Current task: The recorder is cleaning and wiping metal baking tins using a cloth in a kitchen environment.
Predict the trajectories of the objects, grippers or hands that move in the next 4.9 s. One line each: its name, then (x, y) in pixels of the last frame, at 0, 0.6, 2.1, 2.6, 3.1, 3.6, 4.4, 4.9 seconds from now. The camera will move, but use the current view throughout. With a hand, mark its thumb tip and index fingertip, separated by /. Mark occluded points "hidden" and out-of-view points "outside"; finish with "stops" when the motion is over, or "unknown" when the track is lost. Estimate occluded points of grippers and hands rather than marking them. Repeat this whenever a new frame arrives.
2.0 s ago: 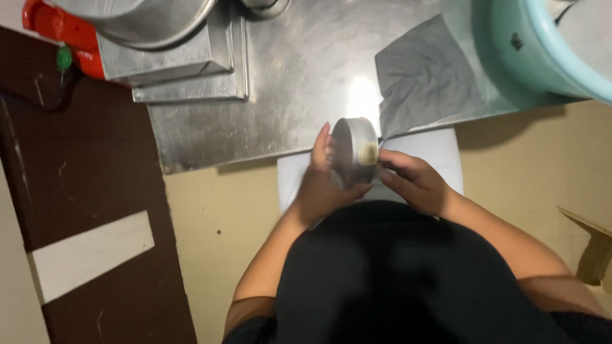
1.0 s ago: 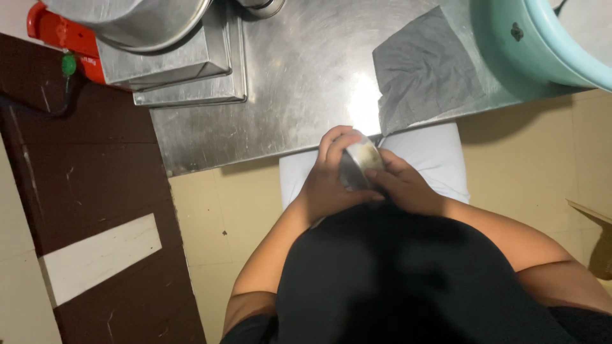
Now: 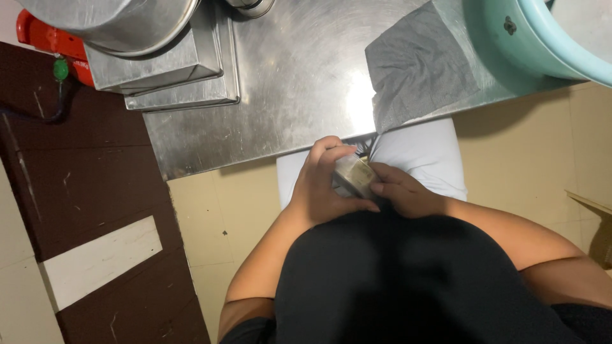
left hand: (374, 210)/(350, 147) (376, 214)/(353, 150) (376, 216)/(361, 154) (372, 214)/(357, 150) (374, 211)/(356, 148) (375, 213)/(357, 148) (378, 210)/(359, 149) (380, 202)/(354, 142)
right hand: (373, 187)/(353, 174) (378, 187)/(356, 180) (379, 188)/(364, 190) (376, 188)/(360, 186) (379, 186)/(362, 185) (381, 185)/(366, 188) (378, 185)/(361, 180) (375, 183)/(361, 176)

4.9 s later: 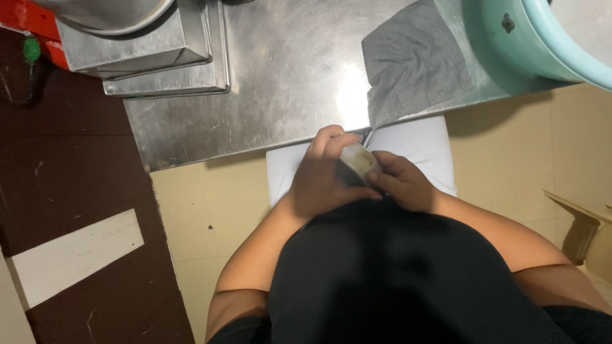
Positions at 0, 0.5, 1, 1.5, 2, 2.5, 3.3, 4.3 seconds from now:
small oval metal baking tin: (359, 167) (357, 169) (358, 172) (359, 174) (359, 176) (355, 177) (359, 182) (363, 176)
left hand: (377, 197)/(354, 136) (377, 202)/(354, 140) (378, 204)/(357, 145) (377, 207)/(359, 147) (375, 208)/(359, 150) (371, 207)/(354, 150) (373, 214)/(366, 159) (375, 205)/(360, 151)
right hand: (371, 177)/(357, 169) (372, 183)/(358, 169) (376, 183)/(359, 170) (376, 183)/(359, 174) (378, 184)/(364, 182) (379, 180)/(368, 183) (378, 180)/(365, 188) (381, 168)/(374, 178)

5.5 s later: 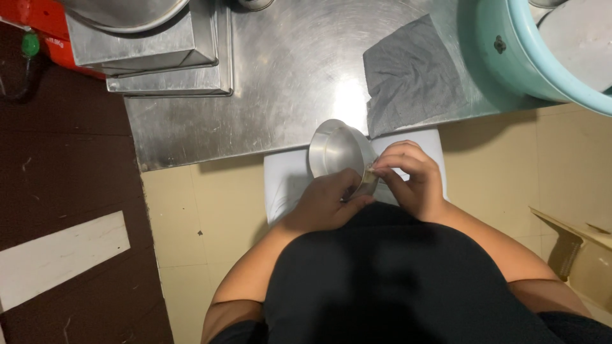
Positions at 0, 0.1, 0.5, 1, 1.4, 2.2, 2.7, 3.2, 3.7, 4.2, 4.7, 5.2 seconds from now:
small oval metal baking tin: (340, 156) (335, 153) (334, 149) (333, 148) (333, 145) (336, 147) (332, 146) (327, 145) (326, 145) (323, 144) stops
left hand: (370, 200)/(354, 188) (368, 196)/(352, 186) (369, 197)/(354, 188) (368, 194)/(353, 187) (369, 198)/(359, 190) (367, 195)/(352, 187) (363, 192)/(347, 186) (358, 189)/(342, 181) (357, 189)/(341, 179) (356, 187)/(337, 177) stops
right hand: (376, 174)/(376, 167) (376, 177)/(376, 172) (374, 179)/(375, 166) (375, 178)/(375, 173) (376, 172)/(377, 164) (382, 172)/(386, 168) (388, 160)/(385, 158) (385, 161)/(380, 153) (383, 163)/(380, 155) (391, 158)/(389, 153) (386, 162)/(389, 157) (393, 155)/(395, 154)

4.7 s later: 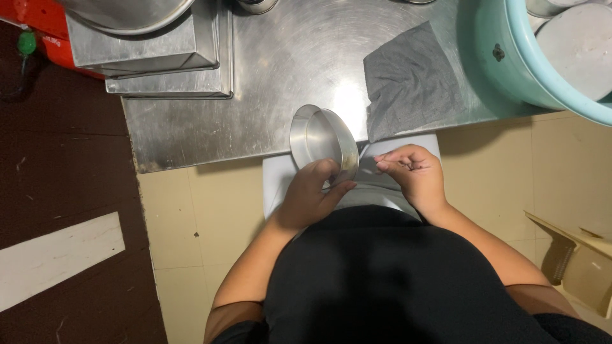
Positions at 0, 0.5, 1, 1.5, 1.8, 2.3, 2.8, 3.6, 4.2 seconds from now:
small oval metal baking tin: (323, 143) (323, 142) (323, 144) (324, 143) (324, 143) (323, 143) (323, 143) (313, 138) (311, 148)
left hand: (354, 186)/(336, 175) (353, 185)/(336, 175) (353, 186)/(337, 177) (354, 185)/(338, 176) (354, 185)/(338, 176) (353, 186)/(337, 177) (353, 184)/(337, 176) (342, 178)/(325, 171) (338, 179)/(321, 171)
right hand: (386, 164)/(389, 158) (393, 157)/(395, 155) (393, 154)/(389, 151) (396, 153)/(394, 151) (401, 151)/(398, 153) (397, 151)/(396, 152) (400, 146)/(394, 144) (385, 170)/(401, 179) (386, 201)/(393, 192)

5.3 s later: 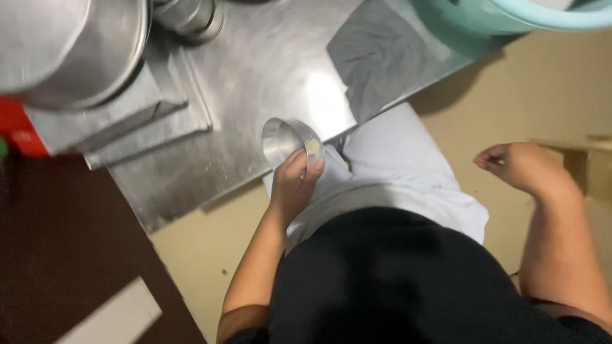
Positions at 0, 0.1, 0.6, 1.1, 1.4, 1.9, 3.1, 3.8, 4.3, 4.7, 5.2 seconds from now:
small oval metal baking tin: (292, 145) (300, 148) (330, 131) (336, 141) (385, 145) (367, 184) (362, 202) (363, 206) stops
left hand: (320, 163)/(316, 163) (327, 164)/(322, 163) (352, 147)/(347, 146) (352, 153)/(346, 158) (370, 161)/(366, 174) (356, 181)/(350, 188) (359, 203)/(348, 209) (363, 211)/(359, 206) (363, 215)/(351, 220) (368, 215)/(350, 224) (368, 218)/(351, 226)
right hand: (490, 167)/(484, 162) (548, 183)/(536, 176) outside (449, 154)/(444, 153) (419, 163)/(406, 138) (390, 182)/(372, 173) (380, 211)/(372, 201) (381, 214)/(374, 206) (386, 215)/(378, 211) (381, 214)/(378, 212) (382, 211)/(378, 209)

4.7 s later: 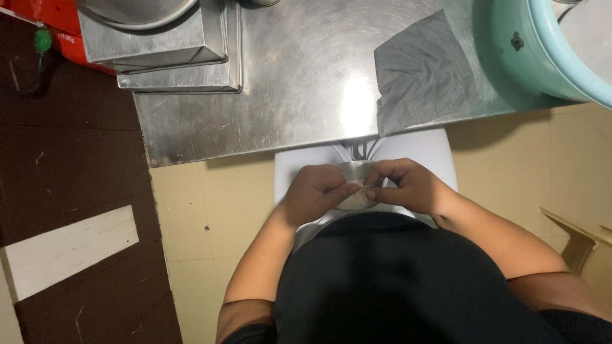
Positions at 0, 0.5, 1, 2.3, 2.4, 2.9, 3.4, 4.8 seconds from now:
small oval metal baking tin: (356, 185) (357, 185) (357, 191) (358, 188) (358, 186) (358, 189) (358, 188) (339, 175)
left hand: (356, 188)/(338, 194) (356, 189)/(338, 196) (361, 190)/(340, 200) (364, 180)/(343, 189) (367, 182)/(350, 189) (360, 180)/(338, 191) (356, 178)/(340, 189) (327, 164)/(309, 182)
right hand: (370, 197)/(368, 194) (372, 194)/(369, 192) (370, 197)/(370, 197) (362, 201)/(365, 193) (364, 200)/(364, 191) (371, 196)/(362, 189) (379, 196)/(364, 185) (409, 156)/(407, 156)

